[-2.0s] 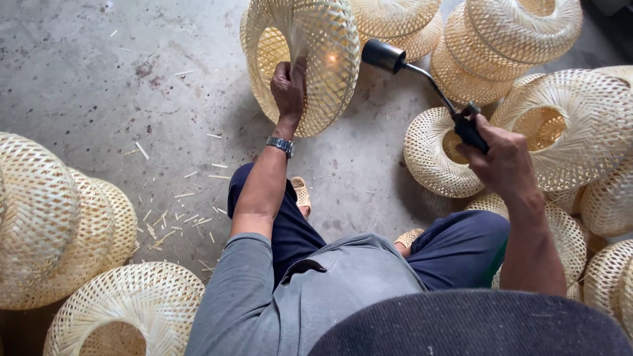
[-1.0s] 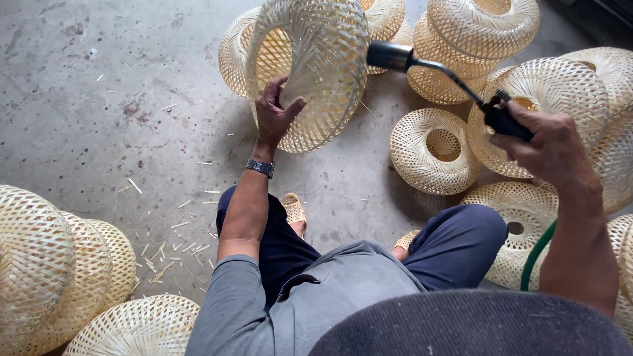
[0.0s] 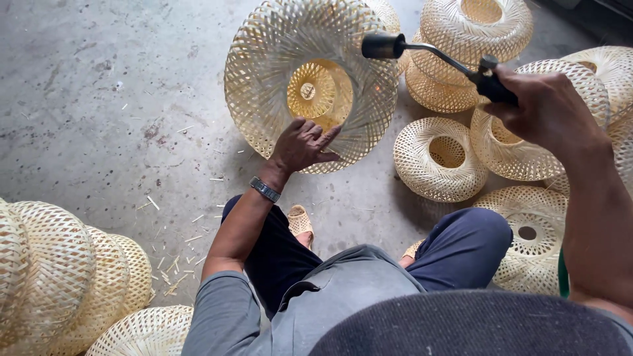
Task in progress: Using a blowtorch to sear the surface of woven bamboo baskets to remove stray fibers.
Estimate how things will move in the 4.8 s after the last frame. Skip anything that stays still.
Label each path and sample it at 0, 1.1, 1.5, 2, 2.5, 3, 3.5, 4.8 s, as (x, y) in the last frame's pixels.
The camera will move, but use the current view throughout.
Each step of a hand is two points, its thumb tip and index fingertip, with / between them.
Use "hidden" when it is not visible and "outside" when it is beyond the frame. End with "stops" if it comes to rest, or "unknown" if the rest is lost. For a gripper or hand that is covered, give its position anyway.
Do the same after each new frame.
woven bamboo basket: (311, 84) (287, 95) (281, 85) (264, 68) (263, 72) (258, 78) (273, 88) (260, 83)
black gas blowtorch: (450, 60) (498, 27) (501, 36) (473, 64) (451, 71) (435, 60) (450, 1) (407, 52)
left hand: (337, 157)/(340, 122) (238, 124)/(249, 104) (230, 111)/(247, 87) (224, 113)/(238, 89) (215, 118)/(233, 99) (206, 113)/(227, 93) (195, 135)/(215, 115) (197, 147)/(219, 128)
right hand: (485, 109)/(495, 81) (553, 80)/(546, 45) (550, 86)/(547, 52) (531, 106)/(522, 75) (505, 111)/(495, 82) (492, 92)/(483, 58) (505, 44)/(500, 16) (459, 92)/(454, 57)

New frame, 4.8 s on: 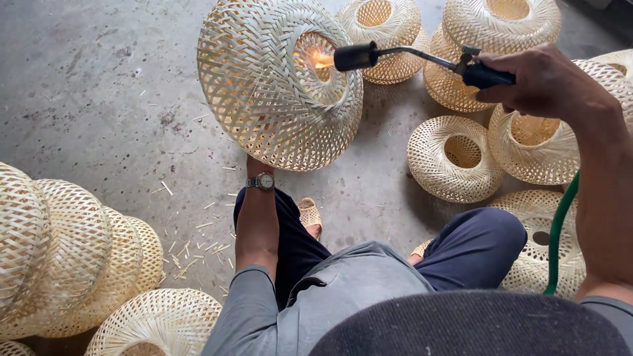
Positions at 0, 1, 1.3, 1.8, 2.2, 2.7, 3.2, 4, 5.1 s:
woven bamboo basket: (280, 81) (303, 95) (298, 90) (286, 92) (282, 98) (278, 103) (269, 99) (253, 94) (250, 89)
black gas blowtorch: (430, 57) (422, 14) (413, 34) (403, 68) (385, 90) (375, 82) (370, 114) (399, 133) (408, 128)
left hand: (215, 140)/(237, 123) (247, 116)/(265, 103) (246, 108)/(263, 97) (239, 113)/(253, 102) (234, 109)/(252, 94) (232, 108)/(248, 91) (223, 110)/(236, 93) (206, 121)/(223, 100) (209, 125)/(222, 116)
right hand: (482, 100)/(479, 65) (485, 54)/(479, 24) (484, 69)/(476, 35) (456, 110)/(451, 73) (424, 133)/(427, 100) (414, 129)/(419, 100) (418, 154)/(418, 124) (437, 170)/(437, 142) (444, 169)/(445, 140)

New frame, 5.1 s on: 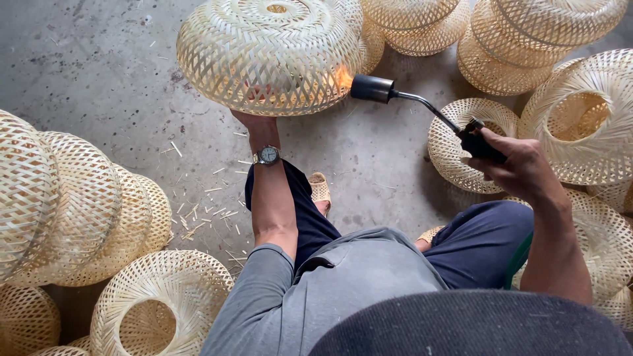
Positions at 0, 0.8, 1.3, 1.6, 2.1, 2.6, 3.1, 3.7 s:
woven bamboo basket: (271, 54) (283, 56) (297, 60) (300, 64) (308, 69) (333, 81) (331, 69) (311, 60)
black gas blowtorch: (437, 112) (480, 80) (451, 83) (469, 102) (472, 124) (501, 35) (561, 31) (482, 66)
left hand: (225, 90)/(240, 81) (232, 90)/(256, 74) (228, 114)/(252, 96) (226, 123)/(250, 105) (255, 94)/(276, 76) (269, 92)/(283, 82) (269, 76)/(285, 64) (269, 77)/(287, 64)
right hand: (470, 159)/(476, 128) (513, 143)/(514, 112) (497, 145)/(500, 103) (506, 161)/(509, 124) (514, 172)/(510, 141) (568, 88)/(569, 44) (608, 94)/(609, 59) (521, 120)/(519, 88)

